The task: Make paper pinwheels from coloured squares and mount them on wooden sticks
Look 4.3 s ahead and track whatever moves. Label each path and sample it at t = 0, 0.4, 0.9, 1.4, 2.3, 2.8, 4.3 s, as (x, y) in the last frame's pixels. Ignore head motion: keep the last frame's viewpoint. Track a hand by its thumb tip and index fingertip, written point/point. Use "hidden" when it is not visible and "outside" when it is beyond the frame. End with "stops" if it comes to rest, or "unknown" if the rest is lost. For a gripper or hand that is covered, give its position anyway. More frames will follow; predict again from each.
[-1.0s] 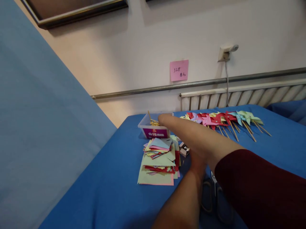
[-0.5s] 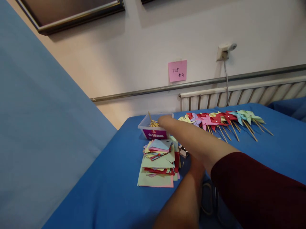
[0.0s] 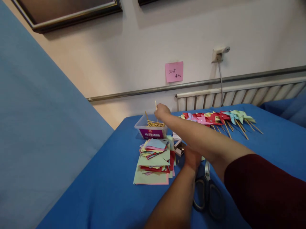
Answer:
thin wooden stick: (157, 111) (207, 126) (206, 143) (207, 148) (209, 153) (213, 157) (220, 153)
left hand: (203, 144)/(199, 144) (203, 143)/(199, 140) (199, 140)/(194, 138) stops
right hand: (156, 113)/(156, 110) (208, 129)/(207, 127) (205, 143)/(204, 144) (203, 145)/(203, 149) (204, 143)/(203, 148) (205, 144)/(204, 149) (217, 137)/(215, 145)

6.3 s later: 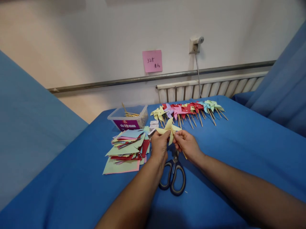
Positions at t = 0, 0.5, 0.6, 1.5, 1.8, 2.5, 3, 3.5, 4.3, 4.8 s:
right hand: (173, 134)/(175, 136) (172, 136)/(175, 138) (172, 136)/(174, 138) (172, 136)/(176, 137) (173, 136)/(173, 132) (175, 137)/(171, 132) (175, 136)/(171, 132) (176, 136)/(170, 132) (176, 136)/(174, 135) (176, 133)/(176, 134)

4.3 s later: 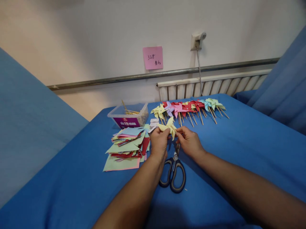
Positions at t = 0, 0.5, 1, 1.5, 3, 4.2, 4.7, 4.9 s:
pale yellow paper pinwheel: (170, 128) (171, 126) (175, 122) (173, 125) (173, 127) (177, 127) stops
thin wooden stick: hidden hidden (181, 141) (179, 145) (169, 146) (173, 149) stops
left hand: (171, 129)/(169, 128) (172, 128)/(170, 127) (169, 125)/(168, 126) (173, 126)/(171, 128) (174, 129)/(171, 131) (173, 126)/(175, 128) stops
right hand: (176, 134)/(174, 133) (177, 131)/(176, 132) (177, 129)/(175, 129) (172, 134)/(170, 134) (175, 132)/(179, 119) (177, 129)/(177, 126) stops

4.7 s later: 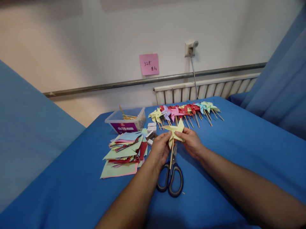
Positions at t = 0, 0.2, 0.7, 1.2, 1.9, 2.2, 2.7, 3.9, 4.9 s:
pale yellow paper pinwheel: (174, 132) (174, 132) (171, 132) (169, 133) (167, 130) (167, 130) (168, 132) (163, 128) (150, 124)
thin wooden stick: (172, 155) (172, 154) (167, 153) (167, 153) (170, 152) (170, 152) (171, 152) (170, 148) (159, 140)
left hand: (173, 132)/(172, 135) (171, 130)/(173, 133) (171, 133)/(168, 134) (169, 133)/(165, 135) (168, 131)/(164, 135) (168, 131)/(165, 135) (169, 132)/(166, 136) (164, 129)/(162, 129) (153, 126)/(149, 126)
right hand: (175, 133)/(174, 130) (175, 133)/(174, 130) (172, 135)/(174, 135) (168, 142)/(171, 137) (171, 138)/(172, 135) (173, 136)/(174, 137) (173, 135)/(175, 132) (164, 147)/(169, 147) (163, 151)/(165, 151)

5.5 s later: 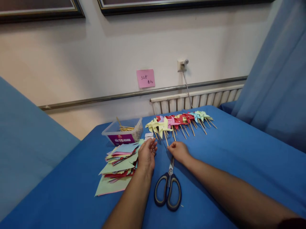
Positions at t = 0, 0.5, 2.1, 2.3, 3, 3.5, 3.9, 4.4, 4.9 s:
left hand: (153, 139)/(152, 139) (157, 142)/(155, 141) (172, 152)/(172, 149) (171, 151)/(172, 149) (172, 150)/(173, 148) (153, 147)/(153, 145) (138, 152)/(134, 150) (127, 151)/(127, 157) (134, 153)/(130, 155)
right hand: (168, 147)/(169, 151) (167, 142)/(168, 145) (171, 153)/(170, 153) (170, 153)/(169, 152) (170, 153)/(168, 150) (170, 153)/(169, 152) (169, 154)/(168, 153) stops

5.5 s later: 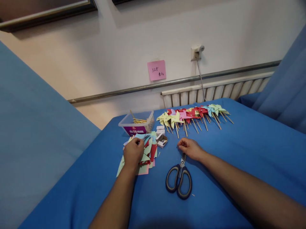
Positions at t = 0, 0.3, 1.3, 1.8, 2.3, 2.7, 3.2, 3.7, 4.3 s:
light blue paper square: (141, 137) (138, 138) (177, 142) (177, 141) (176, 141) (178, 146) (179, 146) (179, 145) (181, 143)
left hand: (141, 141)/(143, 144) (139, 144)/(141, 148) (172, 137)/(168, 141) (174, 140)/(171, 143) (171, 138)/(170, 140) (172, 139)/(169, 139) (170, 138)/(168, 139) (172, 139)/(170, 140) (177, 141)/(176, 142)
right hand: (179, 147)/(178, 147) (179, 148)/(179, 147) (178, 139)/(177, 139) (179, 138)/(181, 140) (179, 139)/(178, 140) (178, 141)/(177, 140) (179, 141)/(178, 140) (179, 140)/(179, 140) (182, 136)/(180, 136)

